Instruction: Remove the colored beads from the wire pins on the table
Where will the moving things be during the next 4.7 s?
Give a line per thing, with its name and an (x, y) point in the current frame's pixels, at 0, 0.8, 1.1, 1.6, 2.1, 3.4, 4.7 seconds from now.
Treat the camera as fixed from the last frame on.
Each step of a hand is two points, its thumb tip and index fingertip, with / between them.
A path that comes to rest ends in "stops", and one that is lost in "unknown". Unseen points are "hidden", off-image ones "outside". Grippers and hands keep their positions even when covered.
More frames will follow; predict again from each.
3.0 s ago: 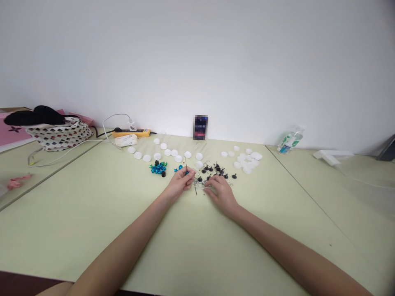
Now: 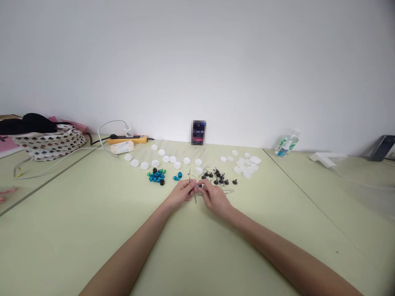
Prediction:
left hand: (197, 180)/(196, 191) (201, 184)/(199, 195) (199, 188)/(201, 187) (196, 191)/(204, 187) (197, 192)/(205, 188) (198, 193)/(198, 187) (199, 194)/(198, 188)

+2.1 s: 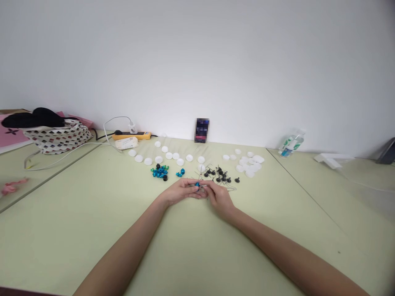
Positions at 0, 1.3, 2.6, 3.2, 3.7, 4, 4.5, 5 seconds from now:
left hand: (200, 188)/(207, 185) (201, 190)/(201, 183) (202, 191)/(201, 185) (202, 191)/(201, 185) (202, 194)/(200, 187) stops
right hand: (207, 188)/(200, 185) (208, 186)/(205, 187) (209, 185)/(205, 186) (208, 185)/(205, 186) (207, 185)/(205, 187) (207, 185)/(204, 188) stops

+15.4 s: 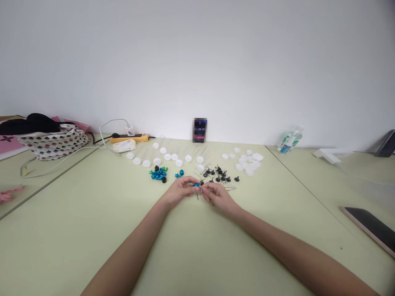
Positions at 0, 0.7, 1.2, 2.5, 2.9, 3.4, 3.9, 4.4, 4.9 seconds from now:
shiny blue bead: (196, 185) (190, 177) (187, 174) (192, 178) (196, 183) stops
thin wire pin: (199, 183) (187, 172) (183, 169) (185, 174) (189, 181) stops
black stemmed bead: (202, 183) (202, 183) (202, 183) (211, 183) (204, 184) stops
left hand: (200, 189)/(200, 184) (193, 181)/(191, 176) (185, 172)/(186, 169) (189, 176)/(191, 173) (194, 182)/(197, 178) stops
right hand: (202, 188)/(203, 196) (206, 188)/(204, 192) (205, 186)/(203, 188) (207, 183)/(203, 178) (205, 187)/(203, 180) (206, 187)/(202, 183) stops

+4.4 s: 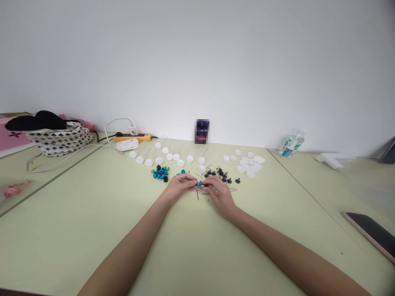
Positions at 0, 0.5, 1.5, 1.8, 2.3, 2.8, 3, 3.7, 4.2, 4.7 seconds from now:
right hand: (207, 187)/(203, 184) (206, 186)/(203, 184) (205, 187)/(203, 186) (204, 190)/(202, 184) (200, 196)/(197, 189) (200, 196)/(198, 189) (201, 195)/(201, 187) (206, 187)/(202, 185) (205, 187)/(202, 182) (207, 184)/(202, 183)

